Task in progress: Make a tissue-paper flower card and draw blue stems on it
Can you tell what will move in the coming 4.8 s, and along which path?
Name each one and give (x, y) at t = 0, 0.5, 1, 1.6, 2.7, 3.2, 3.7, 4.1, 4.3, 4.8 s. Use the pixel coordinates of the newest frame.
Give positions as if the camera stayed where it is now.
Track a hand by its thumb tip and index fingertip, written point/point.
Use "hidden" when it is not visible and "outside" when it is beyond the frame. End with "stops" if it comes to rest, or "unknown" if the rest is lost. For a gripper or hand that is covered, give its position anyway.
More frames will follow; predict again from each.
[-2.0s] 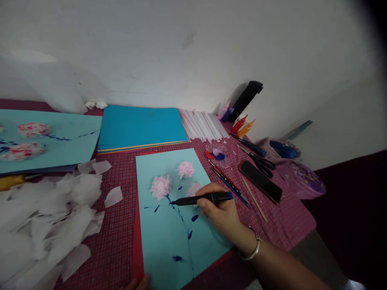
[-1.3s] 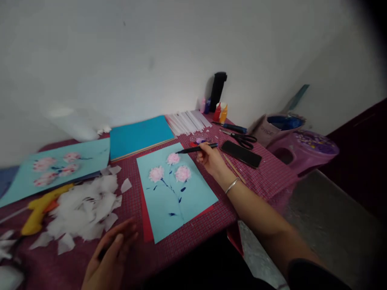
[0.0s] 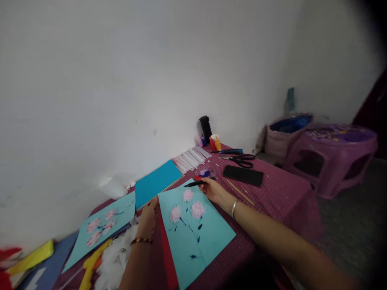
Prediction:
black brush pen with blue end: (198, 183) hidden hidden (200, 184) (196, 184) (177, 204) (181, 207) (181, 207) (181, 208) (178, 208)
light blue card with three pink tissue flowers: (190, 225) (190, 236) (193, 239) (201, 242) stops
small black pen cap: (149, 204) (151, 216) (152, 222) (160, 223) (161, 221) (165, 226) (165, 227) stops
left hand: (158, 197)/(160, 198) (161, 211)/(161, 211) (162, 215)/(161, 220) (164, 215)/(165, 218) (168, 218)/(167, 220) (168, 223)/(168, 230) (171, 227)/(168, 233) (172, 227)/(168, 234) stops

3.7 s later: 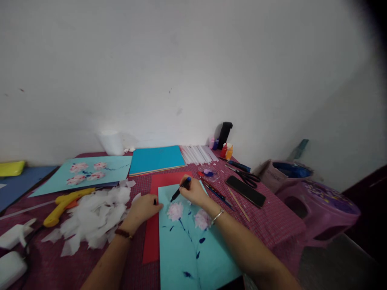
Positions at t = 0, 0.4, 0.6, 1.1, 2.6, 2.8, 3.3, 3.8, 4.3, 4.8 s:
black brush pen with blue end: (181, 190) (181, 190) (181, 191) (177, 190) (174, 192) (173, 192) (173, 192) (177, 190) (183, 189) (185, 190)
right hand: (182, 189)/(181, 187) (182, 189)/(180, 188) (182, 190)/(180, 189) (178, 190)/(178, 189) (176, 192)/(173, 192) (174, 192)/(172, 193) (174, 193)/(172, 193) (179, 190)/(176, 190) (183, 186)/(182, 188) (185, 186)/(184, 189)

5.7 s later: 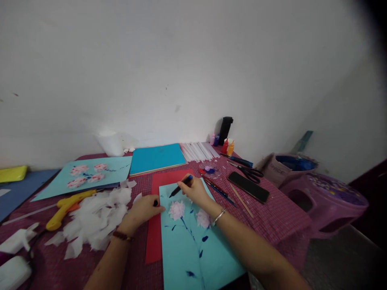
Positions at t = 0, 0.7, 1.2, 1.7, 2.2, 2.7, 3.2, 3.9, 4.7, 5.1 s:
black brush pen with blue end: (181, 187) (176, 187) (179, 188) (184, 189) (184, 186) (184, 187) (188, 178) (222, 164) (186, 188) (186, 188)
right hand: (178, 183)/(181, 186) (172, 185)/(176, 187) (177, 183)/(181, 187) (181, 184)/(186, 188) (185, 181)/(186, 184) (185, 183)/(185, 185) (192, 173)/(192, 174) (221, 162)/(222, 165) (188, 185)/(188, 185) (188, 185)/(188, 186)

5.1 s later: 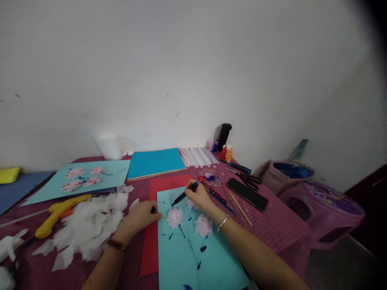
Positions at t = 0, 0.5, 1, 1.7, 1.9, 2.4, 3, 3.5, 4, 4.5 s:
black brush pen with blue end: (185, 194) (185, 192) (182, 193) (180, 193) (179, 193) (207, 166) (221, 172) (204, 175) (177, 187) (176, 193)
right hand: (187, 190)/(187, 192) (187, 189)/(188, 190) (183, 190)/(185, 191) (181, 190)/(182, 191) (180, 190)/(182, 191) (209, 166)/(208, 168) (222, 171)/(222, 171) (208, 171)/(209, 174) (179, 185)/(180, 185) (174, 191)/(177, 193)

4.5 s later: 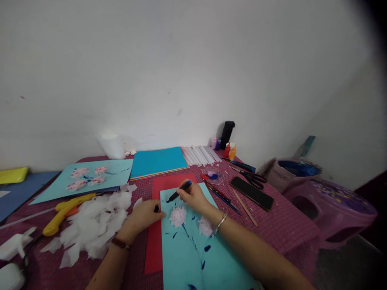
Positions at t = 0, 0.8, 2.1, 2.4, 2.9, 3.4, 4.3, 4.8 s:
black brush pen with blue end: (179, 193) (180, 192) (184, 194) (185, 194) (221, 168) (211, 174) (207, 179) (207, 178)
left hand: (163, 213)/(157, 214) (163, 213)/(158, 214) (164, 212)/(157, 214) (164, 213)/(157, 214) (162, 203)/(154, 210) (162, 208)/(153, 212) (160, 215)/(152, 212) (161, 214)/(152, 212)
right hand: (177, 190)/(181, 192) (178, 189)/(182, 192) (183, 190)/(186, 193) (184, 188)/(188, 191) (225, 164)/(226, 168) (213, 170)/(215, 172) (208, 175)/(208, 178) (209, 173)/(209, 175)

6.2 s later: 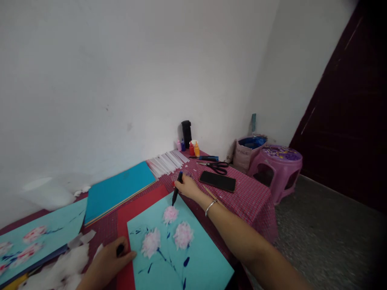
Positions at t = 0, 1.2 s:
black brush pen with blue end: (177, 188) (198, 162)
right hand: (176, 182)/(177, 184) (196, 161)/(195, 162)

